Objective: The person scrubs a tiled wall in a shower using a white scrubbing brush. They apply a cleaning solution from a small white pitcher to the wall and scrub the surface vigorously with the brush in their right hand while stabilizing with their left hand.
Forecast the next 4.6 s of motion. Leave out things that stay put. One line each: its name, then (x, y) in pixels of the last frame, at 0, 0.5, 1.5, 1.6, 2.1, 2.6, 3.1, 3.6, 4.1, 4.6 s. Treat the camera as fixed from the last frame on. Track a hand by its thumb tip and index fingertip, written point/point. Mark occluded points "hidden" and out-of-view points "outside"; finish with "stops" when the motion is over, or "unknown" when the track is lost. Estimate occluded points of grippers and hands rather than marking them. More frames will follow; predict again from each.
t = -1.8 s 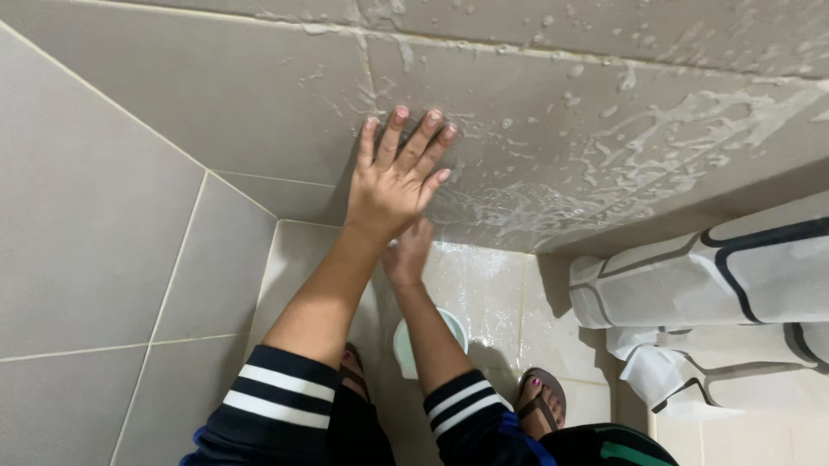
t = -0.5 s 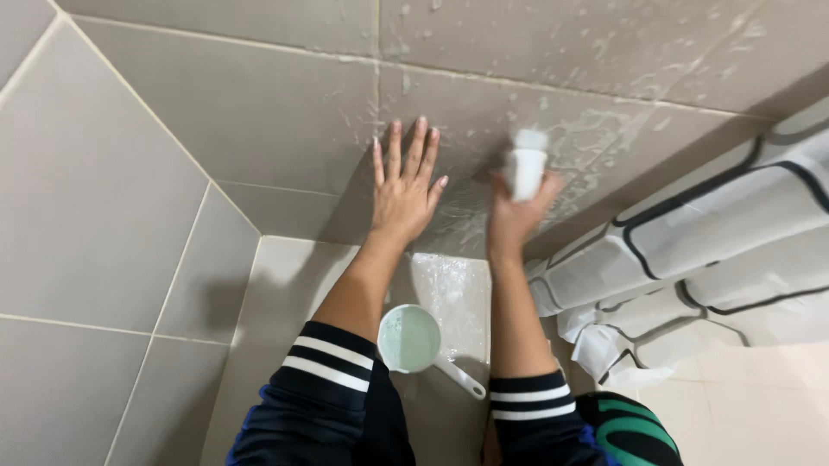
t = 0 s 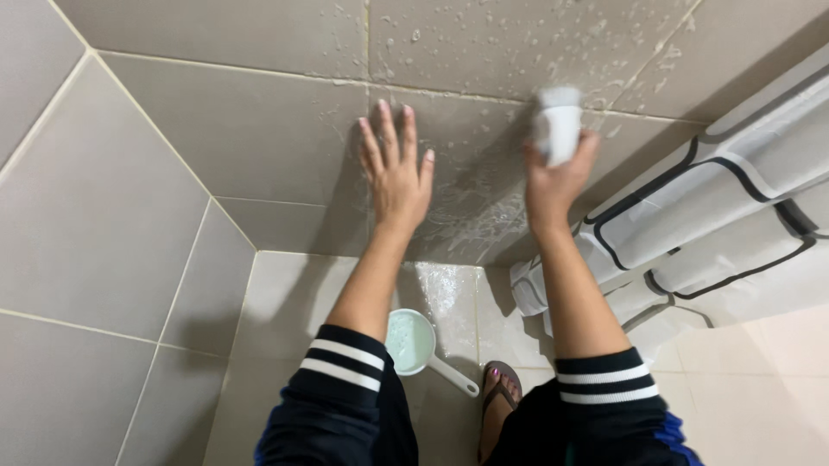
white scrubbing brush: (558, 126) (542, 124) (573, 138) (537, 157) (526, 161) (537, 158) (517, 166) (508, 163) (557, 154) (537, 169)
left hand: (429, 151)/(409, 109) (448, 170)/(439, 130) (447, 176)/(442, 136) stops
right hand: (531, 141)/(566, 136) (525, 137)/(555, 133) (560, 150)/(586, 142) (532, 168)/(555, 163) (523, 175)/(543, 163) (532, 173)/(553, 162) (514, 181)/(535, 164) (506, 175)/(525, 163) (547, 165)/(569, 157) (532, 181)/(551, 171)

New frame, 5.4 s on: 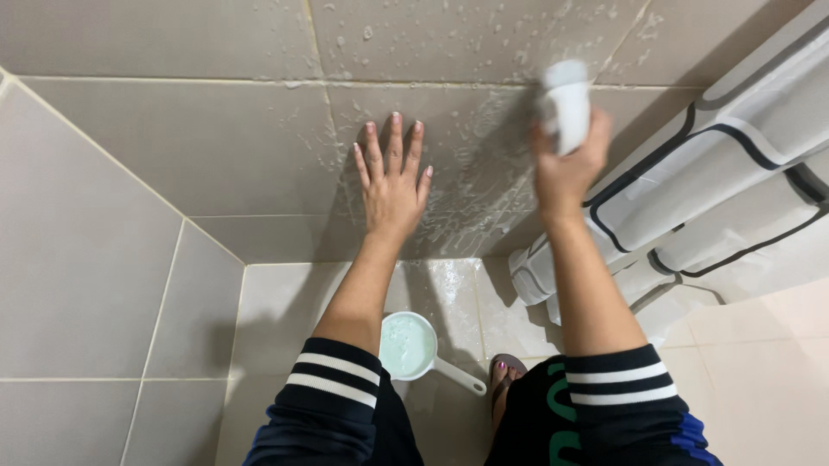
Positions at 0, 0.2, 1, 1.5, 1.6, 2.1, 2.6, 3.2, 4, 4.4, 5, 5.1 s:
white scrubbing brush: (566, 106) (495, 161) (498, 92) (482, 104) (445, 141) (472, 134) (516, 131) (605, 118) (521, 127) (513, 111) (451, 116) (437, 110)
left hand: (431, 170)/(422, 126) (438, 169)/(433, 126) (433, 178)/(428, 129) (414, 174)/(405, 126) (413, 176)/(403, 126) (411, 175)/(402, 127) (413, 174)/(401, 126) (417, 174)/(403, 126) (417, 175)/(402, 127) (423, 174)/(402, 125) (445, 159)/(427, 113) (424, 146)/(414, 103)
right hand: (540, 119)/(573, 109) (494, 175)/(512, 156) (487, 117)/(515, 98) (472, 129)/(495, 113) (450, 156)/(463, 147) (470, 151)/(488, 140) (509, 148)/(534, 137) (564, 125)/(599, 125) (513, 148)/(538, 131) (499, 131)/(525, 116) (437, 155)/(459, 118) (472, 142)/(494, 91)

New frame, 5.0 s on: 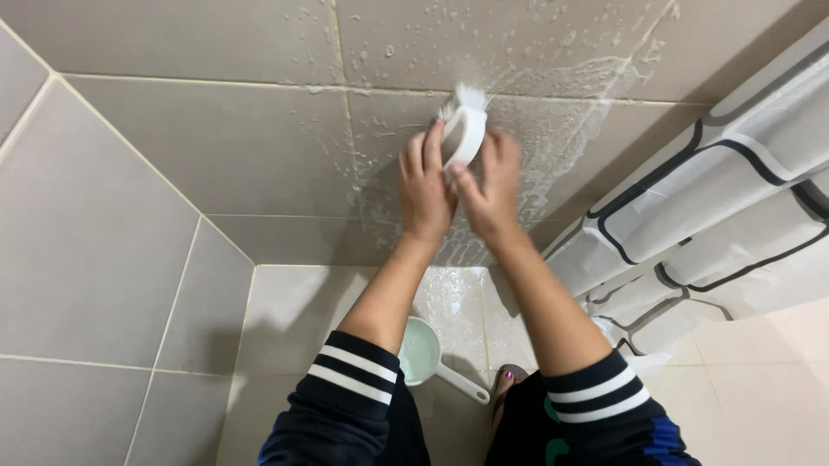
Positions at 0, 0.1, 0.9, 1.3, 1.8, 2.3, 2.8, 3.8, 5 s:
white scrubbing brush: (464, 128) (450, 122) (449, 125) (458, 121) (459, 139) (448, 128) (438, 122) (393, 99) (316, 117)
left hand: (456, 169)/(441, 124) (437, 156)/(428, 114) (442, 159)/(432, 118) (445, 156)/(438, 117) (444, 165)/(443, 128) (442, 160)/(428, 120) (435, 154)/(417, 116) (394, 134)/(370, 96) (340, 127)/(291, 120)
right hand: (448, 165)/(471, 130) (483, 153)/(505, 106) (487, 168)/(530, 111) (479, 172)/(534, 111) (477, 174)/(534, 112) (455, 169)/(494, 108) (458, 171)/(496, 109) (455, 168)/(501, 114) (452, 170)/(500, 115)

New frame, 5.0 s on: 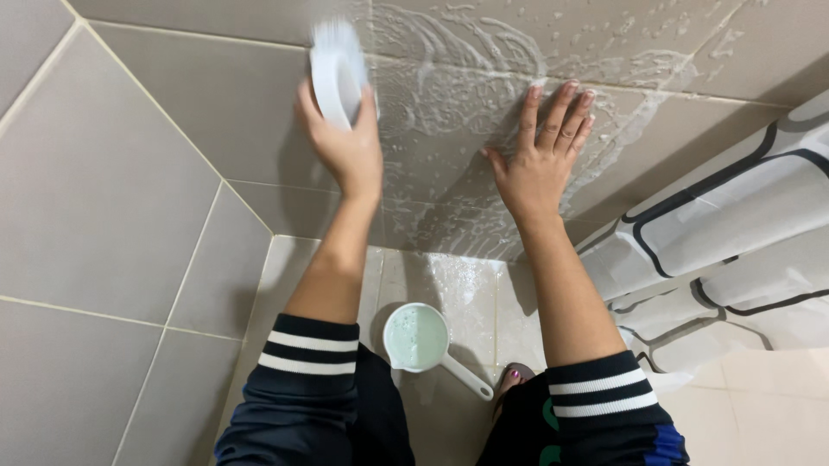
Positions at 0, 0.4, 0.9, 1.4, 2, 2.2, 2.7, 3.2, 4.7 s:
white scrubbing brush: (338, 75) (366, 66) (347, 105) (357, 105) (387, 104) (365, 65) (348, 81) (349, 132) (383, 183)
left hand: (363, 88)/(312, 77) (389, 86)/(347, 65) (370, 119)/(322, 111) (376, 120)/(329, 108) (398, 122)/(368, 99) (385, 83)/(341, 62) (368, 95)/(328, 81) (370, 131)/(324, 137) (395, 174)/(374, 186)
right hand: (478, 147)/(536, 89) (478, 149)/(536, 90) (479, 148)/(536, 89) (478, 147)/(537, 89) (476, 145)/(537, 89) (479, 148)/(537, 89) (476, 145)/(535, 88) (485, 151)/(528, 85) (468, 163)/(491, 122)

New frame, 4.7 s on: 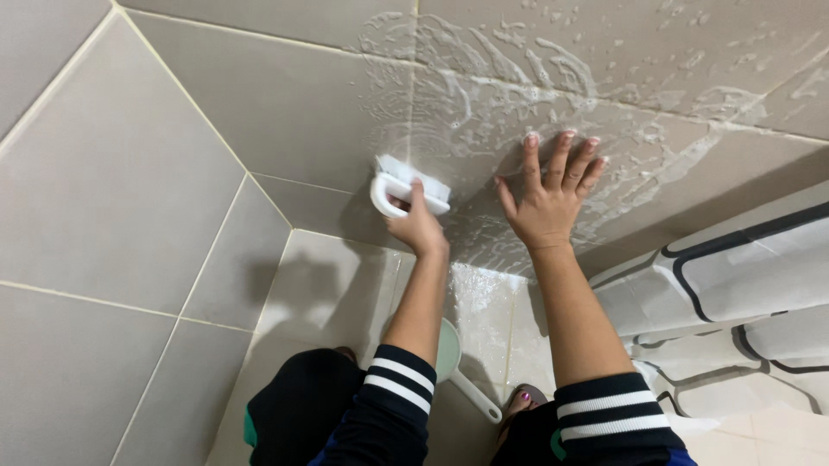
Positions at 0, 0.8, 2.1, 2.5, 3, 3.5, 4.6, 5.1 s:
white scrubbing brush: (408, 188) (398, 194) (439, 215) (431, 190) (477, 157) (468, 73) (535, 83) (614, 139)
left hand: (421, 180)/(398, 189) (403, 184)/(383, 196) (441, 193)/(428, 211) (454, 189)/(425, 195) (495, 167)/(464, 156) (485, 90)/(447, 72) (563, 111)/(512, 83) (528, 123)/(510, 63)
right hand: (498, 175)/(528, 135) (497, 175)/(527, 134) (495, 176)/(528, 135) (505, 177)/(526, 135) (532, 185)/(534, 142) (578, 203)/(578, 206) (506, 174)/(555, 108) (585, 160)/(639, 140)

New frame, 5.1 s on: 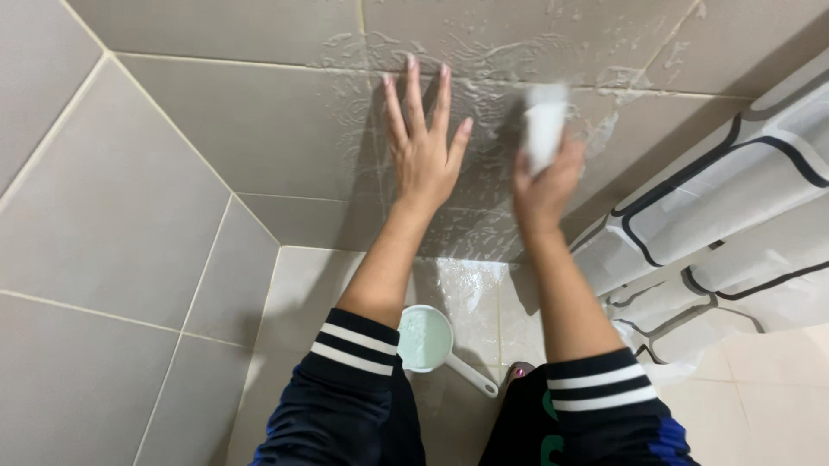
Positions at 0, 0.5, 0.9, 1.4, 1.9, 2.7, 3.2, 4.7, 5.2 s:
white scrubbing brush: (545, 127) (518, 141) (567, 124) (576, 124) (569, 142) (628, 112) (617, 129) (575, 135) (570, 134)
left hand: (468, 121)/(445, 73) (472, 136)/(455, 93) (466, 136)/(454, 93) (467, 137)/(454, 92) (466, 138)/(453, 92) (467, 140)/(454, 95) (467, 139)/(455, 94) (465, 145)/(453, 97) (464, 146)/(450, 99)
right hand: (525, 148)/(566, 125) (512, 157)/(535, 136) (544, 134)/(575, 125) (558, 139)/(600, 121) (558, 152)/(581, 141) (592, 118)/(639, 113) (593, 130)/(626, 125) (552, 141)/(589, 133) (548, 142)/(583, 132)

